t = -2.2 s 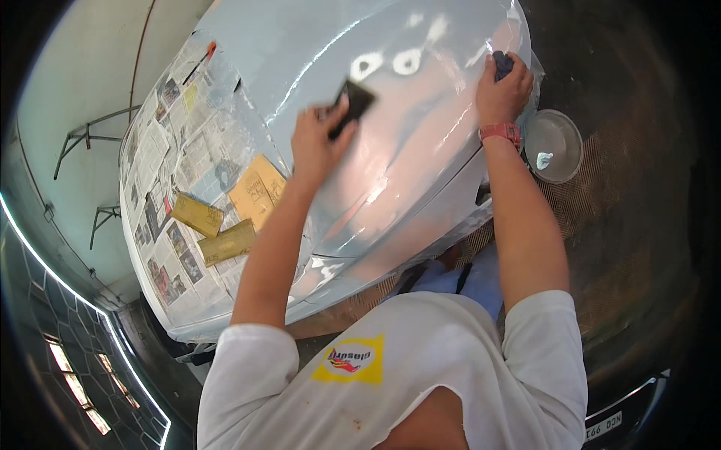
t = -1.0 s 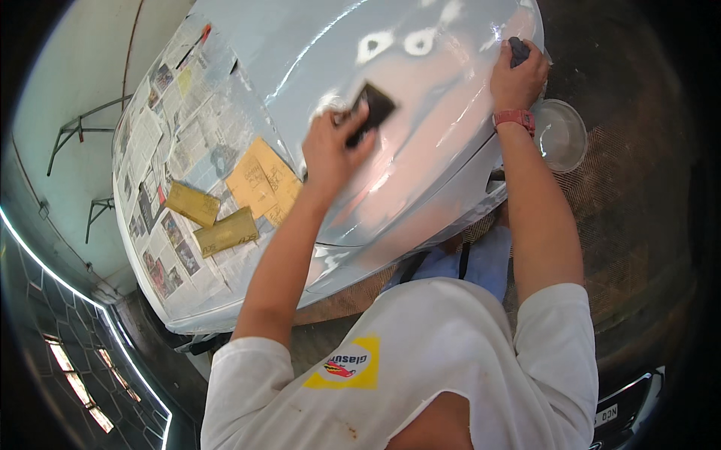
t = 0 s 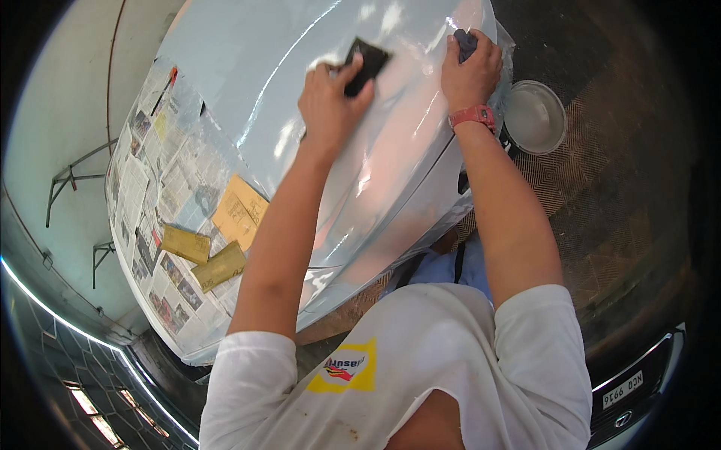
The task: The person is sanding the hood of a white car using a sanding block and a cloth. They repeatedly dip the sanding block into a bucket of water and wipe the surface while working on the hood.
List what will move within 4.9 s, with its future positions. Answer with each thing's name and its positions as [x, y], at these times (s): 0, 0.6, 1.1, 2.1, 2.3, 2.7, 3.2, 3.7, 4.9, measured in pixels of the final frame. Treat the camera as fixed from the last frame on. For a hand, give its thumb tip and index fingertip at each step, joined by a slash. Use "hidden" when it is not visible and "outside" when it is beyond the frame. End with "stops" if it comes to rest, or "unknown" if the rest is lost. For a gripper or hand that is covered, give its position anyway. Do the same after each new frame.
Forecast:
black sanding block: [351, 79] [377, 41] [398, 36] [346, 141] [320, 159] [313, 200] [310, 183] [332, 158] [426, 137]
dark blue cloth: [465, 45] [466, 44] [463, 46] [474, 45] [470, 43] [477, 42] [479, 43] [475, 47] [282, 119]
left hand: [372, 89]/[363, 62] [398, 51]/[385, 27] [416, 44]/[406, 21] [354, 148]/[346, 120] [333, 166]/[324, 140] [320, 203]/[308, 179] [317, 190]/[307, 165] [342, 163]/[323, 137] [289, 119]/[276, 106]
right hand: [450, 39]/[472, 31] [450, 40]/[472, 31] [448, 41]/[472, 31] [454, 38]/[478, 31] [459, 38]/[480, 31] [465, 39]/[483, 31] [459, 38]/[482, 31] [447, 39]/[465, 34] [405, 115]/[427, 76]

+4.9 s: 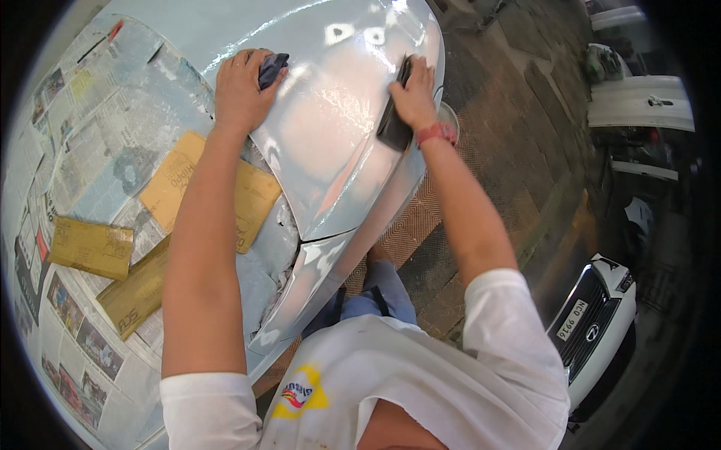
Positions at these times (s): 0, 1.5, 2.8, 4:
black sanding block: [399, 107] [349, 143] [382, 114] [401, 132]
right hand: [386, 87]/[404, 60] [342, 111]/[365, 79] [379, 87]/[399, 65] [392, 108]/[410, 86]

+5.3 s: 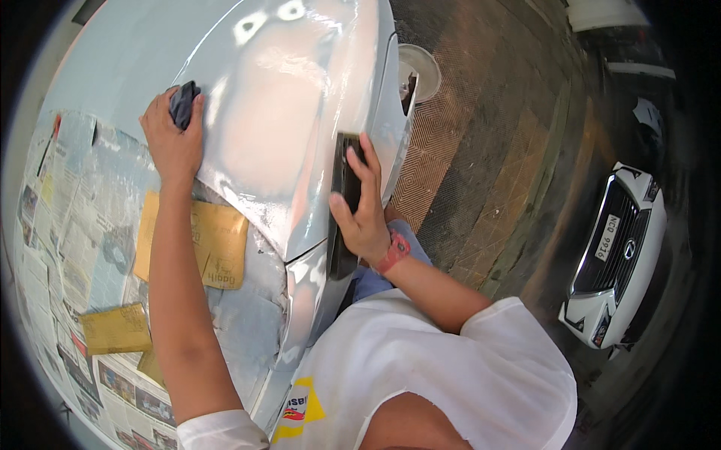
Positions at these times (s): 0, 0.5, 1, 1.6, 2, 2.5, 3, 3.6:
black sanding block: [346, 205] [347, 169] [344, 168] [378, 96] [363, 98] [375, 46] [344, 96] [316, 157]
dark blue cloth: [184, 105] [179, 108] [180, 108] [183, 102] [177, 113] [179, 120] [183, 115] [320, 84]
left hand: [200, 96]/[180, 89] [195, 98]/[177, 91] [196, 98]/[177, 92] [200, 94]/[180, 88] [194, 103]/[177, 95] [192, 113]/[175, 102] [196, 109]/[185, 89] [318, 90]/[301, 84]
right hand: [337, 183]/[354, 138] [338, 142]/[352, 98] [331, 148]/[342, 103] [363, 79]/[380, 47] [350, 77]/[360, 41] [362, 28]/[372, 4] [322, 82]/[320, 42] [300, 115]/[312, 66]

